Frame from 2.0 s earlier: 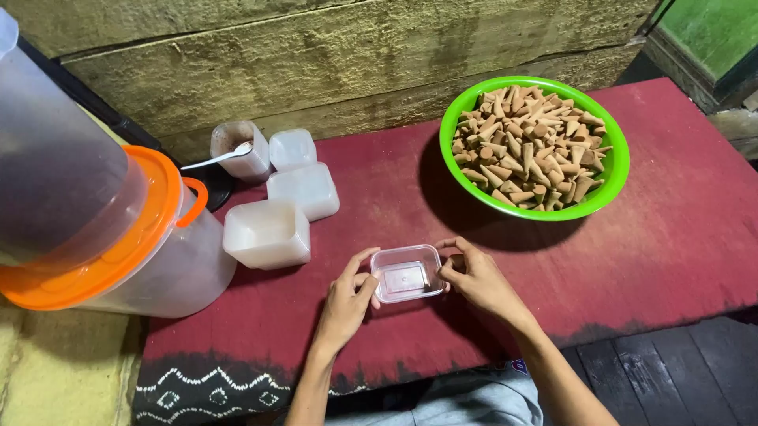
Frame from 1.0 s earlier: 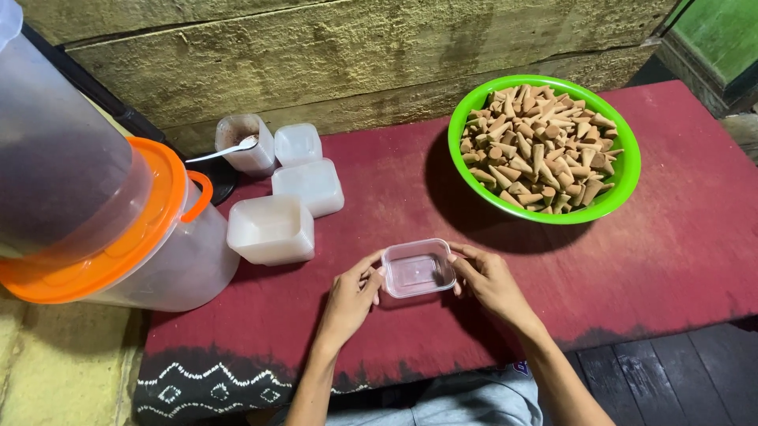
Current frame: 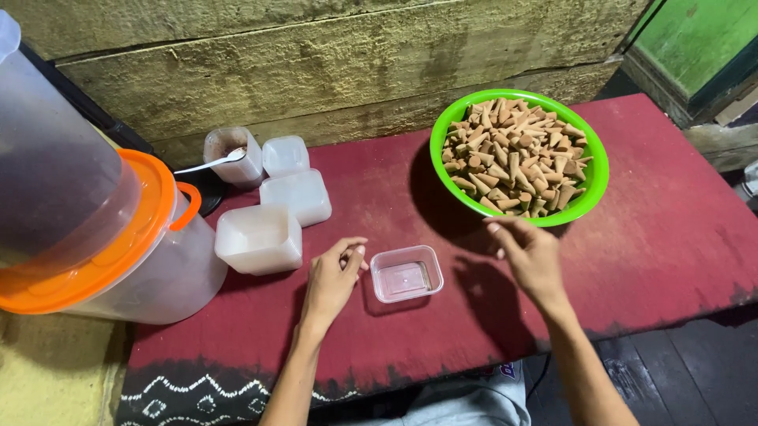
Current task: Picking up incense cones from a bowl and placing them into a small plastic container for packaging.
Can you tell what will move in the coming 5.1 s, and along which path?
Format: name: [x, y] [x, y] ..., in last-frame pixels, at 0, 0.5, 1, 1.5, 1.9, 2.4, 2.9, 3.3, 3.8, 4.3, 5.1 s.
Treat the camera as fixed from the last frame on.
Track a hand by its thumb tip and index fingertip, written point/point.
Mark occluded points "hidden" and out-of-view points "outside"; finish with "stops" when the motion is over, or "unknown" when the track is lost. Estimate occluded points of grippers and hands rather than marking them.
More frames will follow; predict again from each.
brown incense cone: hidden hidden hidden hidden hidden hidden [487, 176] [452, 199] [382, 262] [380, 260] hidden
brown incense cone: hidden hidden [530, 172] [526, 166] [536, 161] [552, 162] [545, 166] [525, 189] [402, 266] hidden hidden
left hand: [359, 250]/[368, 242] [430, 198]/[437, 187] [496, 181]/[492, 165] [506, 183]/[504, 165] [519, 180]/[518, 159] [518, 165]/[517, 156] [492, 180]/[492, 166] [457, 216]/[458, 193] [383, 272]/[383, 265] stops
right hand: [491, 227]/[487, 219] [520, 182]/[530, 183] [538, 177]/[546, 174] [533, 172]/[542, 165] [541, 168]/[548, 164] [563, 166]/[571, 162] [558, 160]/[560, 154] [531, 181]/[521, 173] [410, 270]/[405, 263] [403, 270]/[403, 265] [401, 267]/[407, 266]

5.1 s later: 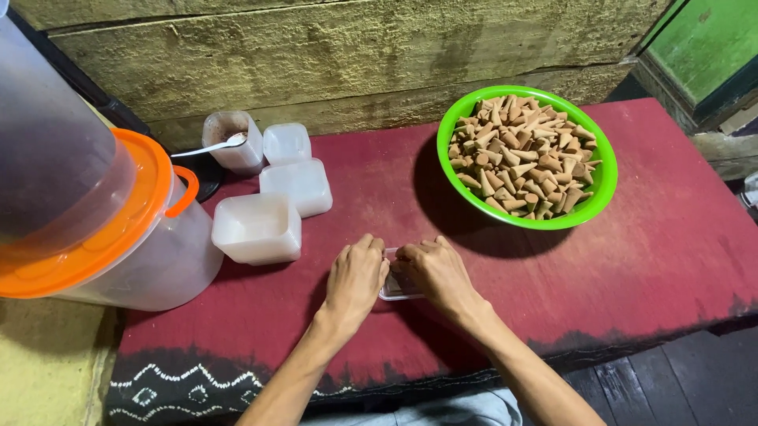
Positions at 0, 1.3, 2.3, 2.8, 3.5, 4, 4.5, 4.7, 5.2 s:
brown incense cone: hidden hidden hidden hidden hidden hidden [481, 181] [478, 180] [427, 224]
left hand: [386, 262]/[379, 259] [381, 260]/[377, 258] [384, 261]/[380, 253] [381, 261]/[379, 254] [375, 254]/[375, 249] [468, 185]/[469, 181] [482, 190]/[476, 178] [481, 188]/[478, 175] [427, 230]/[430, 217]
right hand: [402, 264]/[408, 263] [404, 264]/[406, 257] [399, 264]/[404, 257] [399, 263]/[407, 258] [422, 253]/[424, 247] [523, 196]/[525, 190] [505, 191]/[506, 173] [501, 196]/[507, 173] [499, 197]/[510, 184]

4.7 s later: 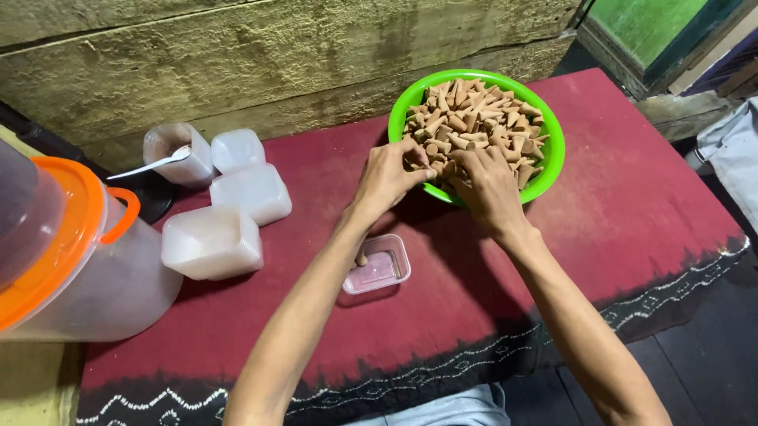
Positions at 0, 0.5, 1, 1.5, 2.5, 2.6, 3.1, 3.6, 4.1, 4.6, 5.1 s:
brown incense cone: [428, 169] [377, 219] [370, 253] hidden hidden hidden [370, 253] stops
brown incense cone: [449, 172] [458, 180] [392, 247] [378, 248] stops
left hand: [431, 177]/[427, 164] [377, 226]/[378, 212] [371, 261]/[369, 253] [367, 254]/[365, 248] [366, 253]/[366, 243] [366, 255]/[364, 242] [363, 253]/[357, 237] [354, 202]/[354, 192] [449, 173]/[448, 159] [464, 139]/[469, 132] [474, 170]/[477, 150]
right hand: [455, 182]/[456, 159] [449, 184]/[457, 169] [392, 254]/[388, 244] [391, 257]/[390, 249] [382, 250]/[390, 249] [381, 253]/[389, 251] [386, 246]/[393, 246] [501, 182]/[502, 171] [501, 165]/[500, 155] [514, 164]/[517, 144] [516, 160]/[517, 151]

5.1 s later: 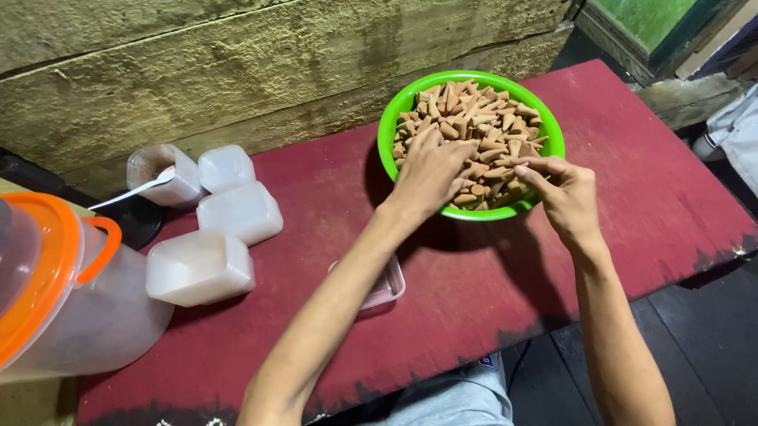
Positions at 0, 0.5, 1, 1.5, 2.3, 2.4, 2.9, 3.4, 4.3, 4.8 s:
brown incense cone: hidden hidden [453, 157] [347, 263] hidden hidden hidden hidden [345, 292] [345, 292]
brown incense cone: [516, 167] [525, 172] [529, 169] [395, 259] [355, 282] [356, 282] hidden hidden [358, 287] [358, 287]
left hand: [468, 179]/[471, 159] [488, 157]/[492, 148] [455, 166]/[455, 148] [350, 273]/[353, 254] [345, 286]/[342, 284] [345, 287]/[343, 285] [346, 293]/[343, 283] [339, 293]/[331, 285] [370, 217]/[370, 210] [411, 179]/[413, 169]
right hand: [513, 169]/[513, 159] [524, 171]/[528, 160] [531, 170]/[527, 154] [396, 263]/[394, 251] [367, 291]/[367, 283] [366, 291]/[369, 284] [362, 289]/[368, 286] [361, 294]/[365, 282] [439, 229]/[438, 228] [508, 182]/[513, 174]

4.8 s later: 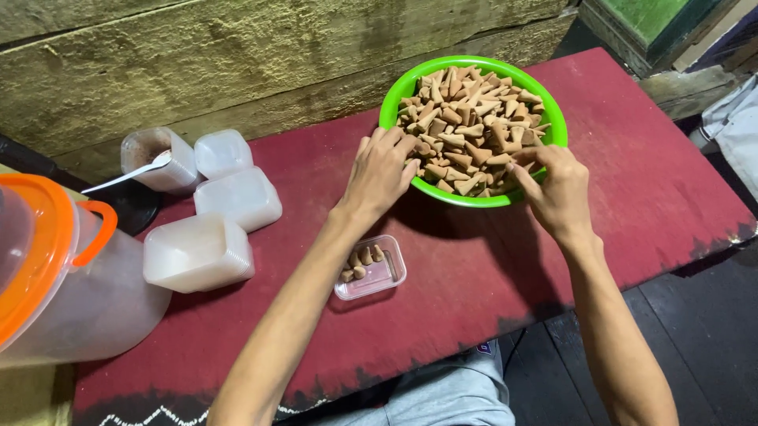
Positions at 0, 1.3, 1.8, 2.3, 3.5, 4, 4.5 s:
brown incense cone: hidden [448, 142] [427, 165] [378, 244] hidden hidden hidden
brown incense cone: hidden hidden [506, 146] [487, 159] hidden hidden hidden
left hand: [414, 163]/[416, 153] [452, 148]/[452, 134] [434, 173]/[429, 165] [372, 254]/[375, 243] [371, 273]/[372, 260] stops
right hand: [511, 166]/[517, 158] [483, 155]/[489, 135] [505, 151]/[502, 135] [475, 165]/[484, 151] [392, 267]/[393, 259] stops

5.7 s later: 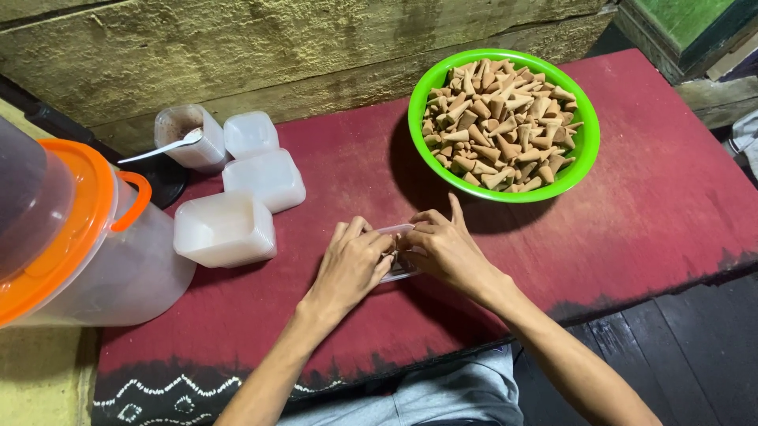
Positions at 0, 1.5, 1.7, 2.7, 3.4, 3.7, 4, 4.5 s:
brown incense cone: hidden hidden hidden hidden [461, 134] [465, 139] [393, 234] [368, 271]
brown incense cone: hidden hidden hidden hidden [540, 156] [534, 164] [453, 235] [390, 267]
left hand: [390, 259]/[387, 252] [391, 263]/[387, 254] [386, 264]/[384, 253] [441, 165]/[443, 150] [463, 143]/[464, 133] [469, 143]/[465, 130] [387, 234]/[391, 221] [360, 275]/[364, 270]
right hand: [409, 258]/[408, 251] [407, 261]/[408, 252] [418, 253]/[417, 247] [499, 186]/[502, 166] [549, 158]/[548, 146] [532, 168]/[534, 154] [459, 232]/[455, 224] [386, 272]/[386, 266]

